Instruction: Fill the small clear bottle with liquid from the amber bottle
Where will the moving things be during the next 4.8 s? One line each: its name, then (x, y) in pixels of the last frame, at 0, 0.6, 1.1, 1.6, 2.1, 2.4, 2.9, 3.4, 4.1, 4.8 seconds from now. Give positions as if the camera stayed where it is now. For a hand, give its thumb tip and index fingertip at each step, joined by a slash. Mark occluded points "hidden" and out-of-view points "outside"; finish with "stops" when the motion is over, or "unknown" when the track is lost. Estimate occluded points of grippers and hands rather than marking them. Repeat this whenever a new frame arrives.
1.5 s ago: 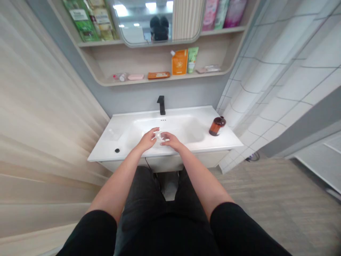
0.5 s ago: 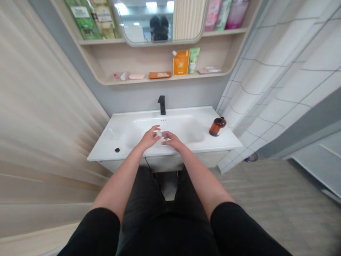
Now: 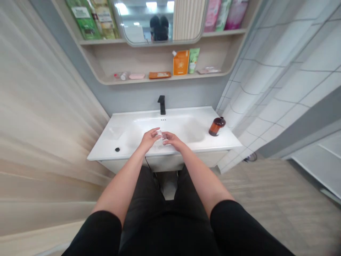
amber bottle: (216, 127) (216, 127) (216, 127) (216, 127) (216, 126) (214, 128) (180, 155) (172, 169) (173, 175) (169, 175)
small clear bottle: (161, 140) (103, 144) (106, 142) hidden hidden hidden hidden hidden hidden hidden
black bottle cap: (117, 149) (117, 149) (117, 149) (117, 149) (118, 147) (122, 147) (163, 147) (163, 171) (166, 177) (161, 173)
white pump top: (159, 133) (95, 137) (99, 141) hidden hidden hidden hidden hidden hidden hidden
left hand: (162, 136)/(160, 129) (99, 139)/(91, 135) (104, 142)/(97, 137) (124, 149)/(120, 144) (120, 148)/(120, 147) (126, 149)/(124, 146) (165, 148)/(161, 145) (170, 163)/(169, 160) (171, 170)/(172, 154) (171, 167)/(168, 157)
right hand: (163, 144)/(161, 135) (162, 138)/(161, 135) (162, 138)/(163, 134) (219, 133)/(234, 127) (209, 126)/(223, 120) (206, 129)/(215, 125) (174, 164)/(177, 149) (162, 181)/(167, 163) (165, 188)/(168, 166) (161, 186)/(165, 165)

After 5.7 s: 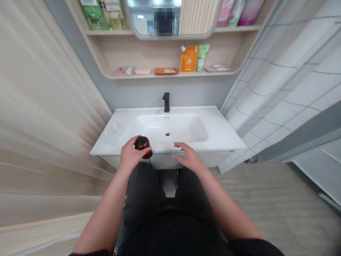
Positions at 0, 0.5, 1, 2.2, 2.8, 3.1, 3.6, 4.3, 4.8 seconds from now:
amber bottle: (144, 148) (133, 144) (116, 139) stops
small clear bottle: hidden hidden hidden (100, 138) (168, 156) (173, 160) (173, 160) (174, 165) (173, 166)
black bottle cap: (140, 141) (128, 139) (110, 133) stops
white pump top: hidden hidden hidden (89, 134) (160, 148) (170, 151) (168, 152) (168, 156) (166, 153)
left hand: (149, 148)/(141, 137) (138, 144)/(129, 136) (121, 138)/(112, 133) (87, 134)/(82, 131) (161, 150)/(161, 143) (171, 155)/(173, 146) (173, 158)/(172, 142) (175, 162)/(174, 149) (170, 158)/(168, 149)
right hand: (174, 156)/(173, 144) (178, 150)/(177, 142) (193, 136)/(192, 134) (194, 138)/(193, 135) (162, 166)/(163, 142) (173, 167)/(172, 148) (169, 171)/(168, 154) (171, 174)/(169, 155) (171, 174)/(171, 156)

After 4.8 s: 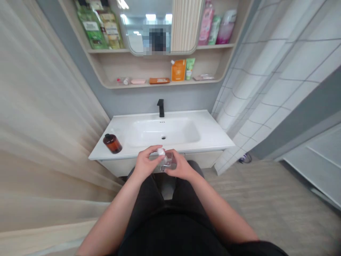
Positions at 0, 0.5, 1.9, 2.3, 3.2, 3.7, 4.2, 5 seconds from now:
amber bottle: (112, 144) (112, 144) (112, 144) (112, 144) (112, 144) (112, 144) (129, 152) (168, 169)
small clear bottle: (167, 163) (167, 163) (176, 154) (202, 138) (208, 132) stops
black bottle cap: (107, 137) (107, 137) (107, 137) (107, 137) (107, 137) (107, 137) (122, 144) (161, 164)
white pump top: (160, 151) (157, 151) (133, 161) (93, 158) (96, 150) hidden hidden hidden
left hand: (164, 156)/(162, 148) (160, 154)/(158, 146) (128, 162)/(127, 161) (93, 154)/(88, 161) (103, 146)/(97, 152) (110, 140)/(97, 136) unknown
right hand: (166, 170)/(165, 154) (165, 169)/(166, 154) (173, 160)/(177, 148) (197, 141)/(205, 136) (202, 134)/(214, 129) (199, 144)/(205, 134) (175, 165)/(173, 153) (164, 182)/(162, 160)

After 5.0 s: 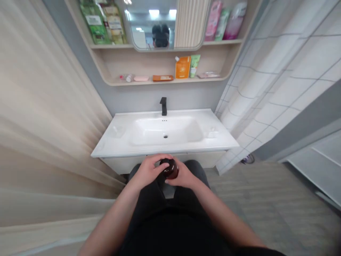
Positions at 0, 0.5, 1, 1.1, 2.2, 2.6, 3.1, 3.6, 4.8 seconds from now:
amber bottle: (170, 169) (170, 170) (170, 169) (170, 169) (177, 162) (176, 161) (166, 156) (152, 147) (153, 129)
small clear bottle: (212, 133) (212, 133) (212, 133) (212, 133) (212, 133) (212, 133) (212, 133) (212, 133) (169, 132)
black bottle cap: (165, 164) (165, 164) (166, 163) (165, 163) (112, 148) stops
left hand: (168, 163)/(171, 159) (169, 166)/(174, 157) (167, 164)/(170, 157) (167, 162)/(168, 157) (115, 148)/(113, 147) (126, 147)/(123, 143) (174, 164)/(167, 149) (160, 150)/(152, 142) (158, 132)/(151, 125)
right hand: (166, 182)/(165, 159) (164, 184)/(165, 160) (165, 183)/(166, 160) (164, 182)/(166, 160) (170, 171)/(174, 154) (169, 170)/(174, 153) (159, 168)/(167, 147) (199, 138)/(209, 134) (166, 137)/(170, 129)

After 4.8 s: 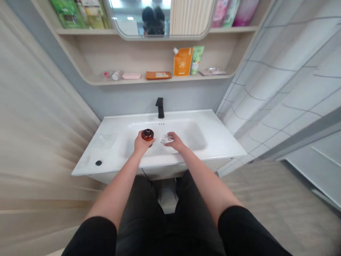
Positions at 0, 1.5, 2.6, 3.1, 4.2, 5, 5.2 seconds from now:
left hand: (154, 140)/(146, 132) (155, 144)/(154, 135) stops

